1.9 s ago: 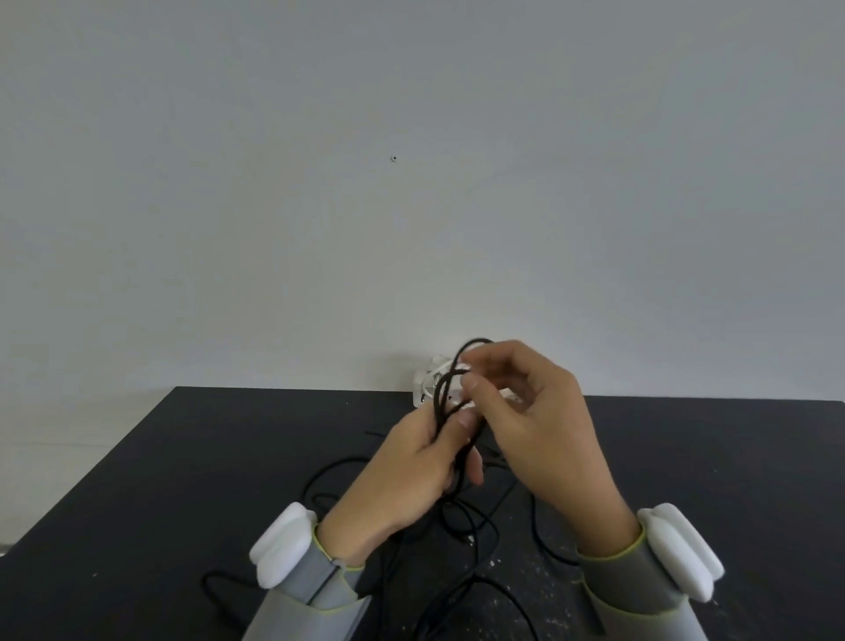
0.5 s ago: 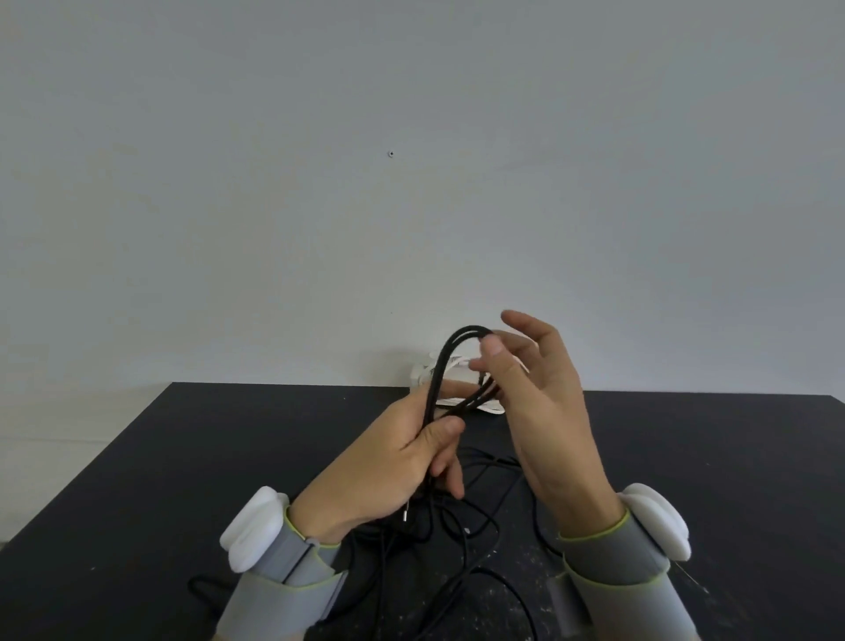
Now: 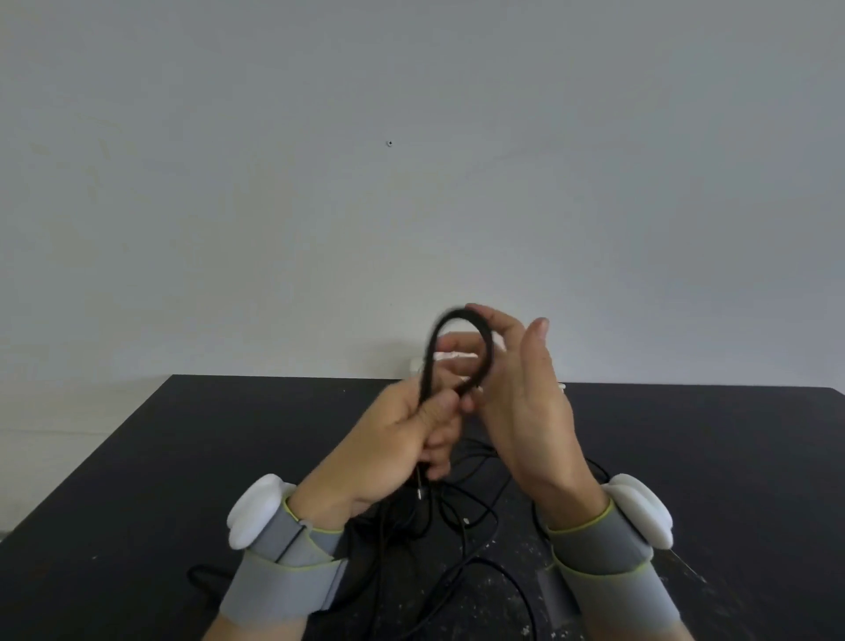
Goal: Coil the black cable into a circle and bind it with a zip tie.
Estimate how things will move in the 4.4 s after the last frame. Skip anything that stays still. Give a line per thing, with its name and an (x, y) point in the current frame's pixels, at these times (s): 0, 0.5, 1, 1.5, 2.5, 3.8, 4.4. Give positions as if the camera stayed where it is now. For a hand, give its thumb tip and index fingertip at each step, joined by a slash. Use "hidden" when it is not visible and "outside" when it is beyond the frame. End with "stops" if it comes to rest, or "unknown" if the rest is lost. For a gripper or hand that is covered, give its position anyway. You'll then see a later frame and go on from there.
black cable: (428, 390) (270, 356) (324, 395) (426, 413) (370, 398) (415, 429) (400, 414)
left hand: (457, 395)/(467, 414) (263, 282)/(279, 293) (349, 350)/(360, 365) (463, 377)/(465, 417) (393, 349)/(409, 344) (448, 377)/(441, 408) (410, 356)/(422, 382)
right hand: (529, 318)/(454, 315) (408, 517)/(387, 532) (476, 397)/(467, 412) (459, 357)/(446, 383) (427, 378)/(393, 379) (481, 354)/(466, 342) (476, 370)/(462, 356)

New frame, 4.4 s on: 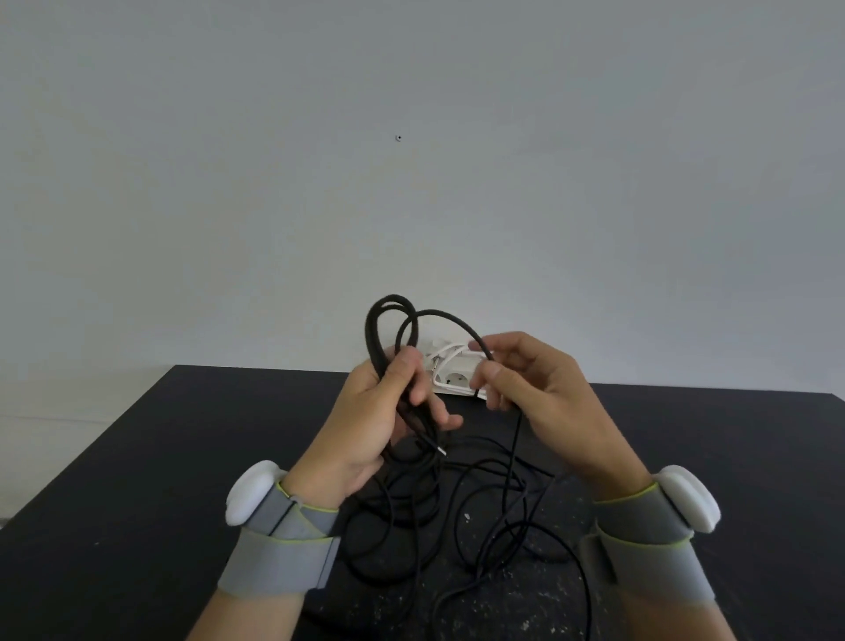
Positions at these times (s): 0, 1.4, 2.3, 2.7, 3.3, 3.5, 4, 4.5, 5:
black cable: (407, 407) (404, 410) (324, 391) (313, 394) (359, 421) (391, 425) (417, 415) (404, 403) (407, 407)
left hand: (418, 349)/(429, 376) (406, 351)/(412, 381) (350, 335)/(337, 356) (334, 342)/(329, 357) (394, 370)/(376, 389) (418, 379)/(418, 387) (446, 360)/(462, 364) (408, 350)/(416, 357) (416, 365)/(429, 360)
right hand: (483, 365)/(470, 351) (418, 424)/(445, 421) (518, 425)/(534, 440) (590, 371)/(598, 394) (511, 351)/(504, 348) (505, 334)/(494, 325) (472, 345)/(466, 331) (433, 379)/(413, 369) (431, 391)/(415, 378)

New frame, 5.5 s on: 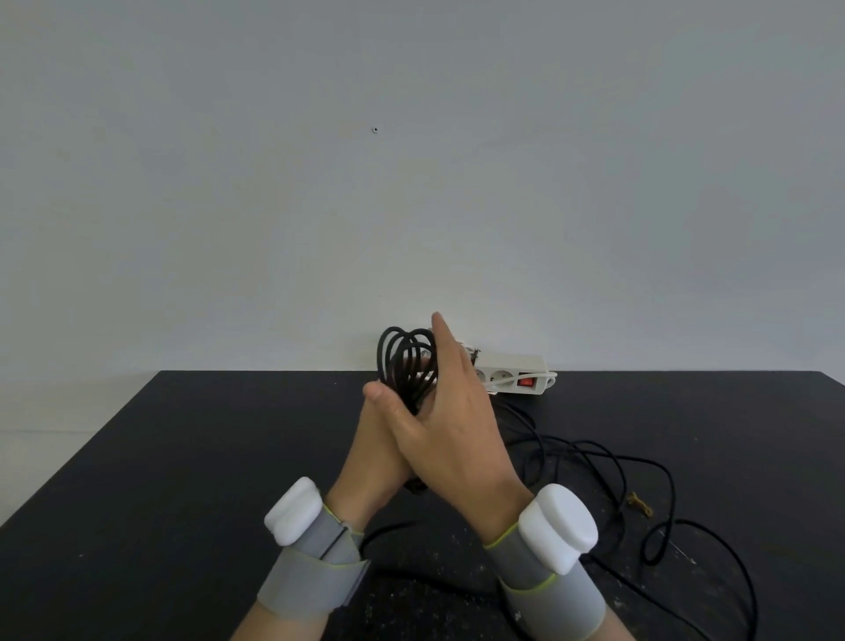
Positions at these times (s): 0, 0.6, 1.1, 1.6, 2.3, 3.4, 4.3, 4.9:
black cable: (412, 397) (422, 418) (299, 386) (382, 419) (362, 402) (354, 395) (325, 402) (394, 417)
left hand: (446, 391)/(464, 387) (448, 382)/(469, 379) (303, 326)/(306, 333) (435, 434)/(432, 404) (382, 384)/(398, 340) (359, 353)/(378, 333) (357, 342)/(359, 352) (420, 360)/(426, 374)
right hand: (369, 382)/(432, 306) (392, 376)/(416, 315) (462, 460)/(453, 479) (424, 384)/(414, 393) (456, 458)/(446, 442) (395, 412)/(368, 410) (496, 397)/(489, 396) (425, 356)/(435, 355)

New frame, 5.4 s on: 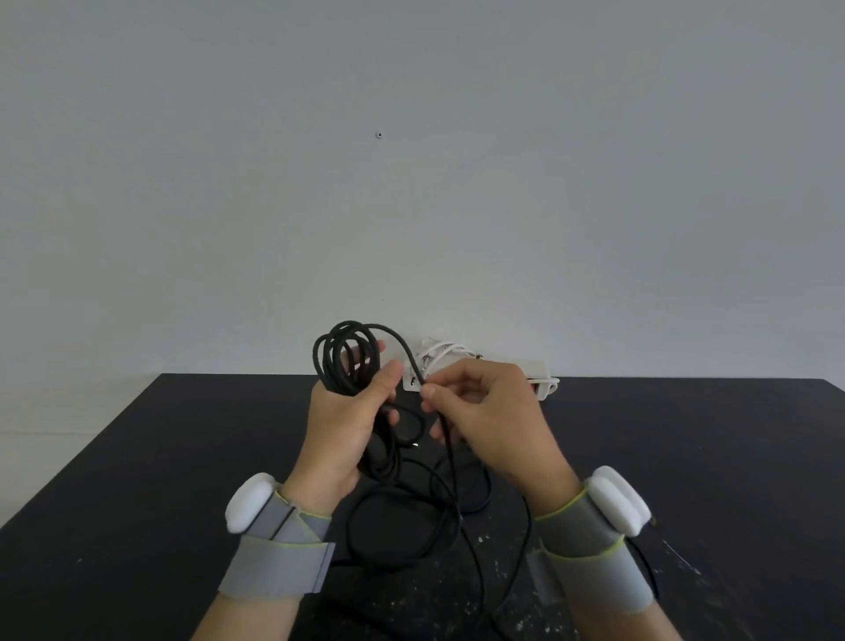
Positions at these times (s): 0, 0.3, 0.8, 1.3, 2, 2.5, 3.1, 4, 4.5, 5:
black cable: (376, 416) (386, 420) (282, 391) (322, 406) (402, 446) (381, 419) (341, 402) (379, 408) (394, 452) (325, 396)
left hand: (397, 363)/(388, 345) (404, 361)/(403, 342) (256, 318)/(275, 324) (348, 335)/(359, 346) (447, 424)/(450, 425) (399, 384)/(406, 378) (342, 356)/(344, 334) (390, 353)/(401, 371) (426, 406)/(438, 424) (327, 323)/(327, 335)
right hand: (423, 388)/(424, 392) (391, 402)/(393, 409) (399, 492)/(403, 493) (490, 379)/(489, 390) (404, 381)/(406, 372) (452, 374)/(444, 374) (412, 392)/(388, 381) (396, 391)/(377, 378) (389, 403)/(376, 328) (386, 498)/(372, 463)

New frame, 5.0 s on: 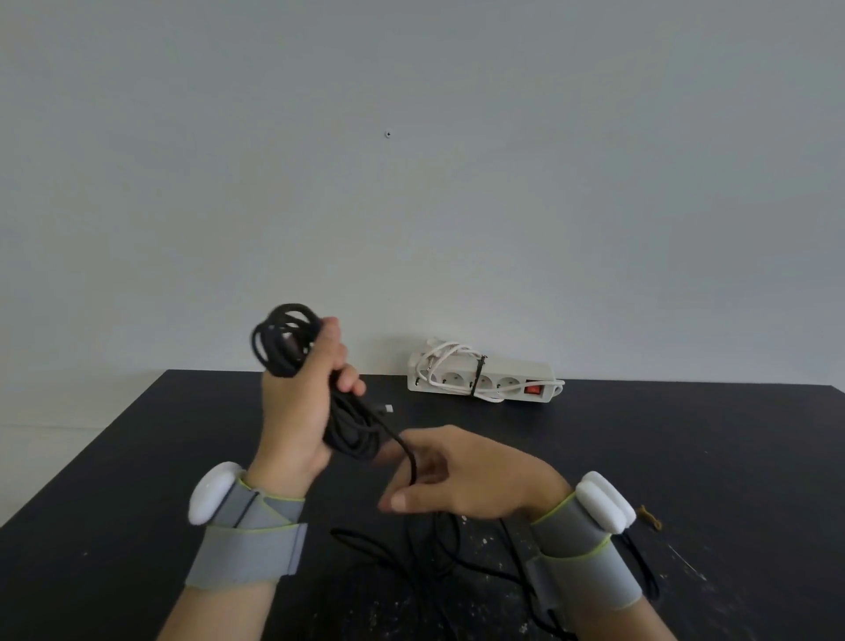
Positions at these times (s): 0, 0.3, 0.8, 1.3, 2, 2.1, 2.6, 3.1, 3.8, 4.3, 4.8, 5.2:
black cable: (333, 394) (255, 380) (377, 433) (369, 437) (368, 411) (367, 410) (390, 460) (419, 440) (351, 392) (328, 405) (426, 452) (412, 423)
left hand: (335, 321)/(336, 333) (244, 308)/(245, 332) (419, 380)/(423, 376) (424, 385)/(421, 395) (396, 356)/(396, 362) (398, 360)/(399, 368) (447, 445)/(451, 437) (470, 405)/(468, 425) (359, 330)/(360, 354) (360, 347)/(356, 363) (468, 427)/(479, 430) (438, 372)/(445, 373)
right hand: (392, 497)/(378, 462) (456, 451)/(456, 463) (422, 408)/(421, 416) (408, 386)/(418, 373) (396, 486)/(393, 343) (392, 481)/(395, 335) (466, 389)/(430, 319) (453, 350)/(441, 322) (415, 462)/(395, 446) (530, 361)/(524, 385) (459, 345)/(453, 348) (447, 358)/(434, 364)

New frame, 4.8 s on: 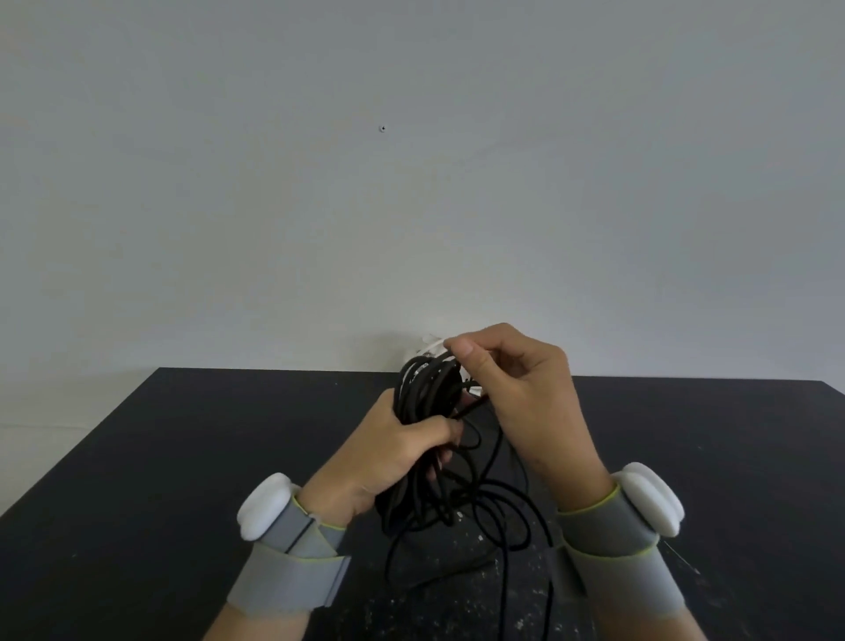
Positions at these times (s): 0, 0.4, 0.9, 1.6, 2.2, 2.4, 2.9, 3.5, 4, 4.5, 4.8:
black cable: (421, 449) (407, 420) (377, 402) (274, 372) (271, 373) (279, 378) (374, 434) (346, 394) (312, 375) (258, 354) (346, 385)
left hand: (464, 424)/(474, 427) (432, 368)/(440, 369) (382, 350)/(388, 359) (270, 319)/(268, 335) (271, 324)/(270, 325) (289, 329)/(287, 329) (423, 407)/(427, 398) (367, 348)/(378, 339) (316, 322)/(321, 314) (273, 302)/(263, 302) (370, 340)/(374, 331)
right hand: (454, 341)/(448, 344) (442, 354)/(429, 360) (419, 425)/(404, 432) (493, 398)/(476, 410) (507, 373)/(508, 416) (506, 384)/(491, 395) (456, 390)/(446, 390) (437, 407)/(434, 376) (451, 434)/(433, 398) (472, 430)/(469, 394) (432, 347)/(430, 305)

